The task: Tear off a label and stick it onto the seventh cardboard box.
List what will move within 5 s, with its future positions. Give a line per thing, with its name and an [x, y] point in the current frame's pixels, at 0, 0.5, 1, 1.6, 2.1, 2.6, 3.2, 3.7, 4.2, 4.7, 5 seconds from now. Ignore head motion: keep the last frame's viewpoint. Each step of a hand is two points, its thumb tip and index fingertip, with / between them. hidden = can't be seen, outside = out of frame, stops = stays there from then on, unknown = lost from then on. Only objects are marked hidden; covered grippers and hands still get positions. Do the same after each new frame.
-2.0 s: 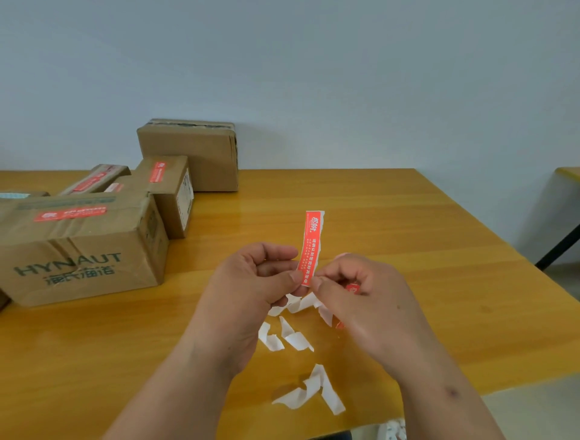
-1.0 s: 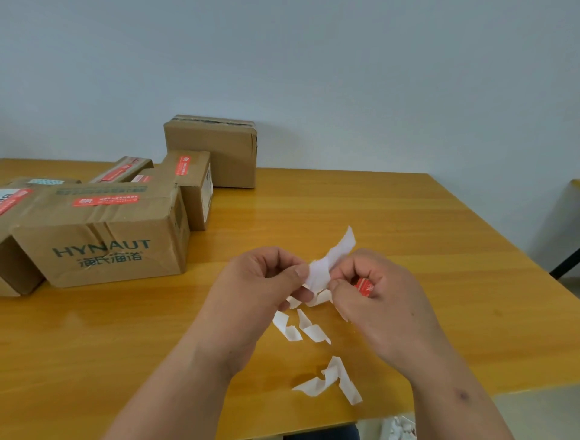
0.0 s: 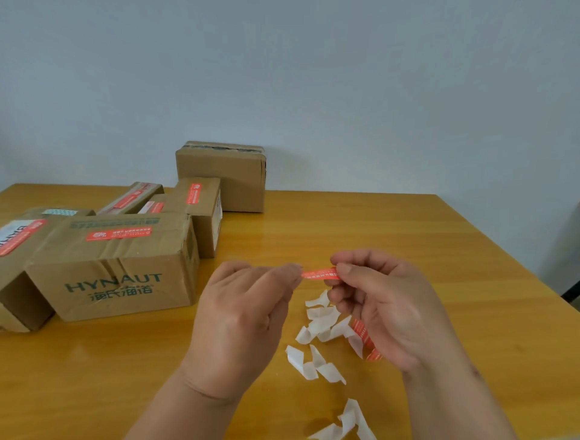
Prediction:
cardboard box with dark patterned tape: [225, 174] [225, 174] [225, 174] [225, 169] [247, 139] [239, 239] [191, 375] [261, 329] [256, 332] stops
red sticker label: [319, 274] [315, 255] [258, 225] [184, 124] [198, 87] [119, 137] [26, 340] [168, 295] [258, 319] [251, 279] [241, 272]
white backing paper strip: [308, 308] [258, 321] [258, 321] [258, 321] [258, 321] [258, 321] hidden hidden hidden hidden hidden
left hand: [293, 278]/[302, 269] [237, 241]/[265, 236] [240, 212]/[245, 214] [188, 132]/[166, 111] [208, 103]/[180, 71] [137, 158]/[59, 85] [39, 371]/outside [179, 317]/[120, 273] [240, 311]/[224, 264] [230, 276]/[230, 229] [229, 262]/[240, 249]
right hand: [334, 267]/[327, 264] [324, 248]/[329, 226] [291, 212]/[284, 193] [247, 154]/[267, 150] [279, 127]/[298, 130] [321, 198]/[326, 199] [267, 326]/[278, 315] [329, 301]/[343, 286] [282, 298]/[278, 297] [275, 273]/[260, 263] [268, 267]/[253, 262]

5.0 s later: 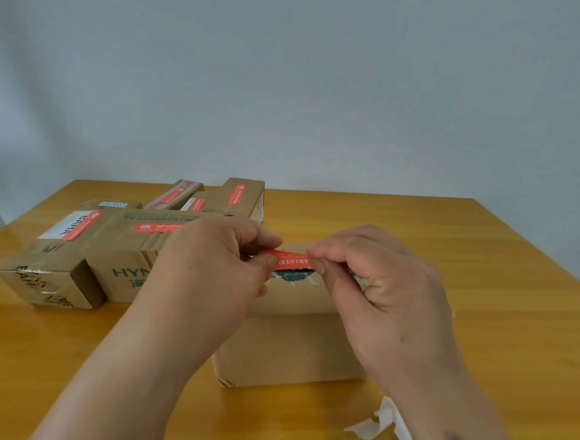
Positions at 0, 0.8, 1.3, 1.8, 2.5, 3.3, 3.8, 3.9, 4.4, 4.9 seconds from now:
cardboard box with dark patterned tape: [292, 322] [292, 322] [292, 322] [292, 322] [292, 322] [292, 322] [292, 322] [292, 322] [292, 322] [301, 288]
red sticker label: [292, 261] [292, 257] [296, 260] [295, 266] [296, 277] [294, 279] [297, 280] [298, 281] [297, 279] [301, 265]
left hand: [278, 252]/[290, 240] [272, 249]/[287, 234] [271, 243]/[278, 222] [267, 246]/[275, 231] [275, 259]/[275, 240] [254, 254]/[262, 236] [263, 247]/[267, 233] [288, 263]/[273, 236] [242, 270]/[262, 235] [231, 225]/[210, 195]
right hand: [318, 257]/[305, 251] [314, 247]/[304, 240] [326, 235]/[310, 240] [317, 241]/[312, 213] [312, 250]/[305, 228] [329, 252]/[324, 231] [337, 255]/[325, 238] [314, 271]/[310, 243] [337, 266]/[330, 242] [370, 233]/[383, 218]

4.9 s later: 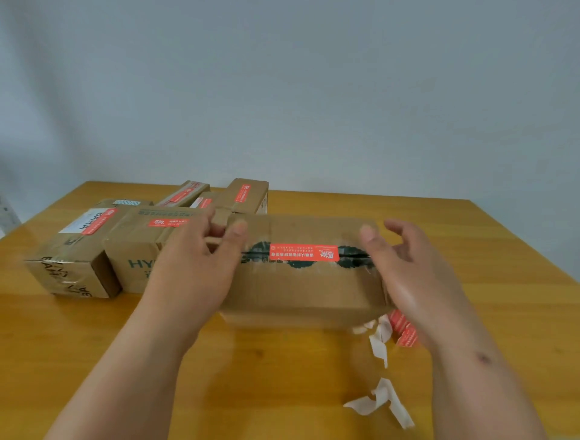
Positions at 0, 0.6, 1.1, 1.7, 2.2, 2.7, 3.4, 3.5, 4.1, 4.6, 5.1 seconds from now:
cardboard box with dark patterned tape: [304, 274] [308, 293] [306, 297] [301, 287] stops
red sticker label: hidden hidden hidden hidden hidden hidden hidden hidden [446, 341] [448, 329] [453, 326]
roll of red labels: [404, 327] [404, 327] [404, 327] [432, 313] [449, 303] [459, 297] [468, 297] [470, 296] [477, 294] [475, 292] [482, 291]
left hand: [242, 214]/[221, 189] [178, 249]/[210, 282] [241, 267]/[230, 259] [433, 336]/[447, 329] [443, 328]/[451, 316] [441, 313]/[450, 329] [438, 314]/[457, 340] [440, 314]/[464, 340] [452, 306]/[458, 329] [448, 305]/[452, 328] [459, 300]/[458, 324]
right hand: [365, 221]/[378, 211] [442, 258]/[381, 270] [369, 279]/[378, 264] [422, 324]/[425, 318] [436, 331]/[437, 317] [437, 328]/[446, 330] [445, 335]/[456, 340] [446, 336]/[458, 341] [451, 329]/[451, 310] [455, 325]/[463, 322] [446, 333]/[454, 326]

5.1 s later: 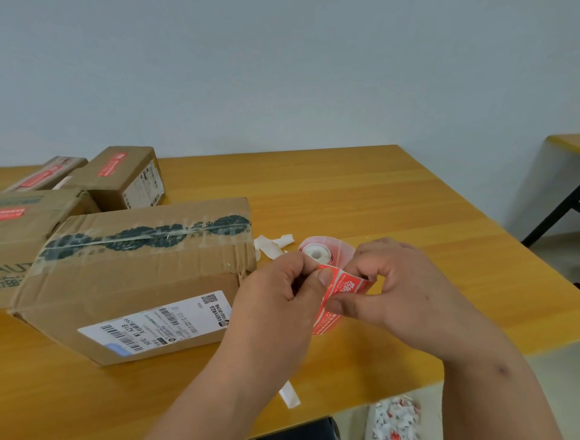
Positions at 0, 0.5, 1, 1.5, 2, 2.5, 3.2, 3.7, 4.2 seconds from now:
red sticker label: [325, 295] [326, 294] [335, 286] [333, 287] [334, 283] [331, 281] [331, 273] [336, 274] [339, 268]
left hand: [330, 265]/[331, 292] [330, 263]/[332, 289] [344, 276]/[341, 296] [337, 276]/[339, 296] [333, 267]/[337, 296] [334, 263]/[339, 293] [337, 262]/[344, 293] [339, 266]/[338, 295] [341, 264]/[340, 292]
right hand: [315, 306]/[329, 295] [325, 303]/[347, 298] [322, 312]/[344, 297] [323, 308]/[341, 303] [326, 309]/[341, 303] [324, 308]/[345, 301] [336, 300]/[345, 295] [317, 311]/[340, 304] [319, 313]/[334, 298]

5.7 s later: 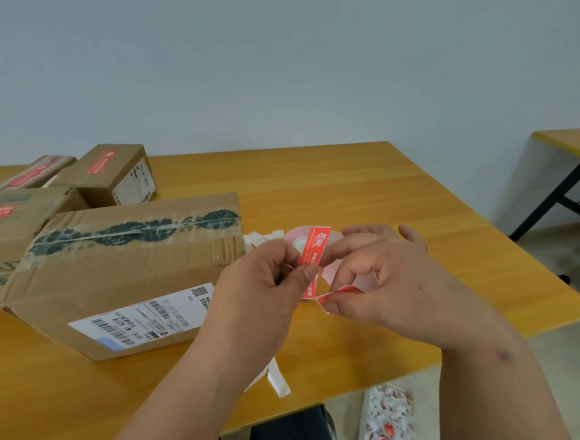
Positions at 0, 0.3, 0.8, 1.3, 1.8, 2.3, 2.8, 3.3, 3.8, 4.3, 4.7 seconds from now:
red sticker label: [312, 259] [306, 251] [284, 237] [237, 254] [220, 255] [222, 255] [246, 277] [158, 232] [169, 270] [212, 262] [186, 280]
roll of red labels: [326, 259] [298, 290] stops
white backing paper strip: hidden hidden hidden hidden hidden hidden [277, 260] [321, 271] [269, 316] stops
left hand: [315, 259]/[307, 280] [314, 255]/[317, 266] [297, 242]/[294, 237] [250, 263]/[249, 254] [235, 265]/[237, 254] [237, 261]/[203, 254] [243, 273]/[248, 301] [124, 225]/[134, 248] [125, 262]/[142, 250] [151, 261]/[165, 253] [108, 289]/[156, 231]
right hand: [320, 307]/[335, 306] [314, 286]/[331, 252] [295, 296]/[306, 301] [258, 308]/[257, 319] [238, 312]/[238, 317] [240, 305]/[242, 315] [248, 294]/[249, 308] [317, 283]/[325, 304] [243, 265]/[257, 287] [240, 212]/[226, 241] [209, 267]/[198, 250]

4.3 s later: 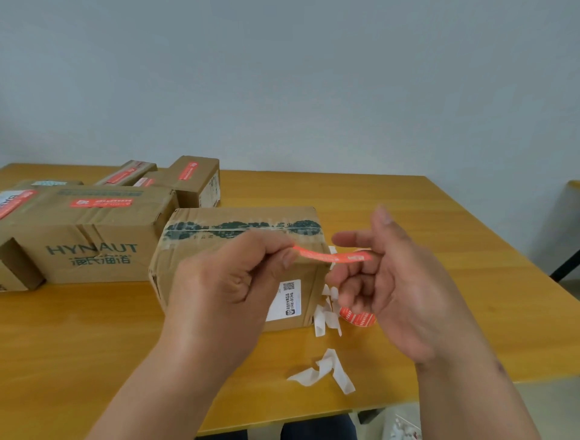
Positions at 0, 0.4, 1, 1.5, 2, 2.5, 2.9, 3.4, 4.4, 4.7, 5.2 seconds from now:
red sticker label: [333, 257] [323, 266] [282, 268] [243, 217] [233, 215] [237, 222] [241, 223] [241, 226] [243, 228] [243, 229] [248, 230]
left hand: [293, 250]/[299, 245] [284, 263]/[301, 227] [280, 263]/[281, 236] [218, 209]/[229, 170] [212, 200]/[223, 191] [217, 200]/[231, 201] [217, 205]/[230, 209] [223, 206]/[228, 178] [224, 205]/[226, 174] [227, 205]/[221, 174] [223, 207]/[220, 185]
right hand: [366, 220]/[329, 244] [333, 260]/[330, 245] [309, 267]/[312, 245] [268, 213]/[265, 218] [267, 199]/[259, 206] [268, 207]/[261, 212] [268, 206]/[261, 211] [269, 209]/[262, 215] [265, 212]/[264, 219] [263, 212]/[268, 218] [279, 211]/[290, 185]

